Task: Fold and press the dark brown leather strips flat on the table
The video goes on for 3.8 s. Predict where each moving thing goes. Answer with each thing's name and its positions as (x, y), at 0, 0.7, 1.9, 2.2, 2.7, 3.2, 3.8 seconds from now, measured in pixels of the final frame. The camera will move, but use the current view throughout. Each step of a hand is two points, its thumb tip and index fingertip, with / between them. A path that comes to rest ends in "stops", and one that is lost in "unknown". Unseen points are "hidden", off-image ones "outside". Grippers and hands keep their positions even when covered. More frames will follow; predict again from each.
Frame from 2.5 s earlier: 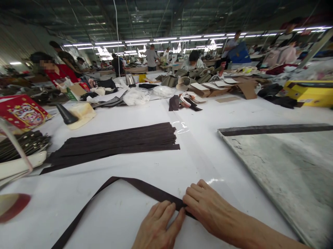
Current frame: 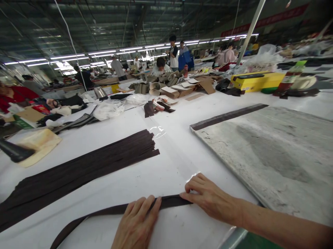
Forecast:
dark brown leather strip: (107, 211) (116, 204) (118, 205) (120, 204) (120, 204) (117, 204) (109, 207)
left hand: (151, 214)/(160, 199) (162, 210)/(168, 193) (172, 209)/(179, 191) (176, 210)/(182, 191) (176, 210)/(181, 192) (176, 211)/(182, 192) (153, 216)/(164, 197)
right hand: (190, 195)/(181, 198) (190, 191)/(181, 196) (195, 192)/(186, 195) (198, 192)/(189, 194) (199, 193)/(188, 196) (199, 198)/(185, 195) (191, 203)/(173, 196)

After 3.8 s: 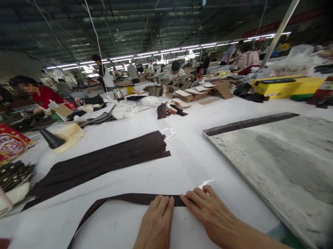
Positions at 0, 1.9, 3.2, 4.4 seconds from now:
dark brown leather strip: (124, 198) (130, 169) hidden hidden
dark brown leather strip: (253, 123) hidden (251, 117) (258, 111)
left hand: (163, 214)/(174, 198) (62, 193)/(78, 185) unknown
right hand: (200, 208)/(183, 198) (177, 152)/(170, 153) (210, 134)/(210, 132) (214, 130)/(214, 133)

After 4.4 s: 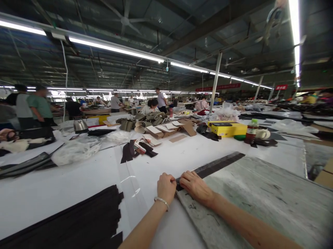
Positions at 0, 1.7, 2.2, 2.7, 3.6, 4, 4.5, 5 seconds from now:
dark brown leather strip: (216, 167) outside outside hidden hidden hidden hidden hidden
right hand: (181, 183)/(182, 186) (269, 174)/(275, 175) unknown

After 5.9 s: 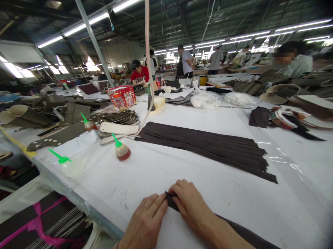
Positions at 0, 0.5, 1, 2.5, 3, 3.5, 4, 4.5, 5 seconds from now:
dark brown leather strip: (242, 232) outside outside (232, 225) (237, 225) (228, 217) (235, 217) (238, 219) (226, 218)

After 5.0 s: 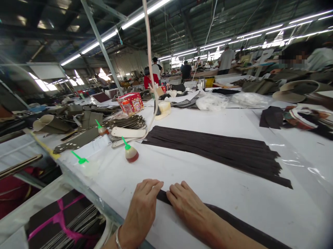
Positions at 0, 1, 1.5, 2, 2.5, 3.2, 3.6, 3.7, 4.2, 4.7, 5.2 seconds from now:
dark brown leather strip: (226, 217) (226, 222) (229, 224) (228, 227) (230, 225) (224, 220) (227, 224) (227, 223) (228, 224) (232, 226) (239, 232)
left hand: (152, 190)/(162, 182) (153, 198)/(167, 188) (150, 201)/(173, 191) (153, 198)/(172, 190) (176, 222)/(189, 208) (169, 199)/(180, 194) (171, 203)/(182, 197) (171, 202)/(182, 197) (166, 206)/(181, 195) (179, 206)/(189, 196) (183, 214)/(197, 202)
right hand: (172, 197)/(171, 201) (187, 204)/(182, 204) (202, 211)/(195, 213) (211, 214)/(201, 212) (194, 203)/(192, 206) (188, 203)/(182, 201) (193, 205)/(188, 207) (193, 207)/(189, 209) (198, 211)/(189, 206) (197, 211)/(191, 209) (216, 220)/(210, 221)

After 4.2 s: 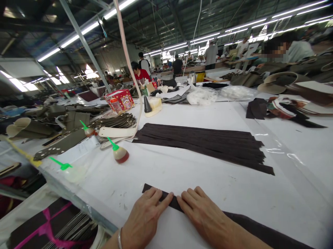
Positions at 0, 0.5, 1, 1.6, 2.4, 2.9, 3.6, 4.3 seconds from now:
dark brown leather strip: (217, 216) (220, 219) (227, 223) (229, 226) (232, 226) (235, 230) (237, 232) (239, 234)
left hand: (157, 205)/(171, 192) (169, 204)/(179, 193) (173, 211)/(187, 198) (172, 216)/(196, 203) (180, 214)/(195, 199) (194, 224)/(209, 208) (190, 225)/(217, 212) (217, 231)/(232, 217)
right hand: (188, 207)/(179, 203) (188, 206)/(182, 205) (205, 214)/(199, 215) (218, 220)/(208, 219) (215, 219)/(211, 223) (233, 229)/(228, 231) (250, 236)/(236, 233) (248, 229)/(244, 235)

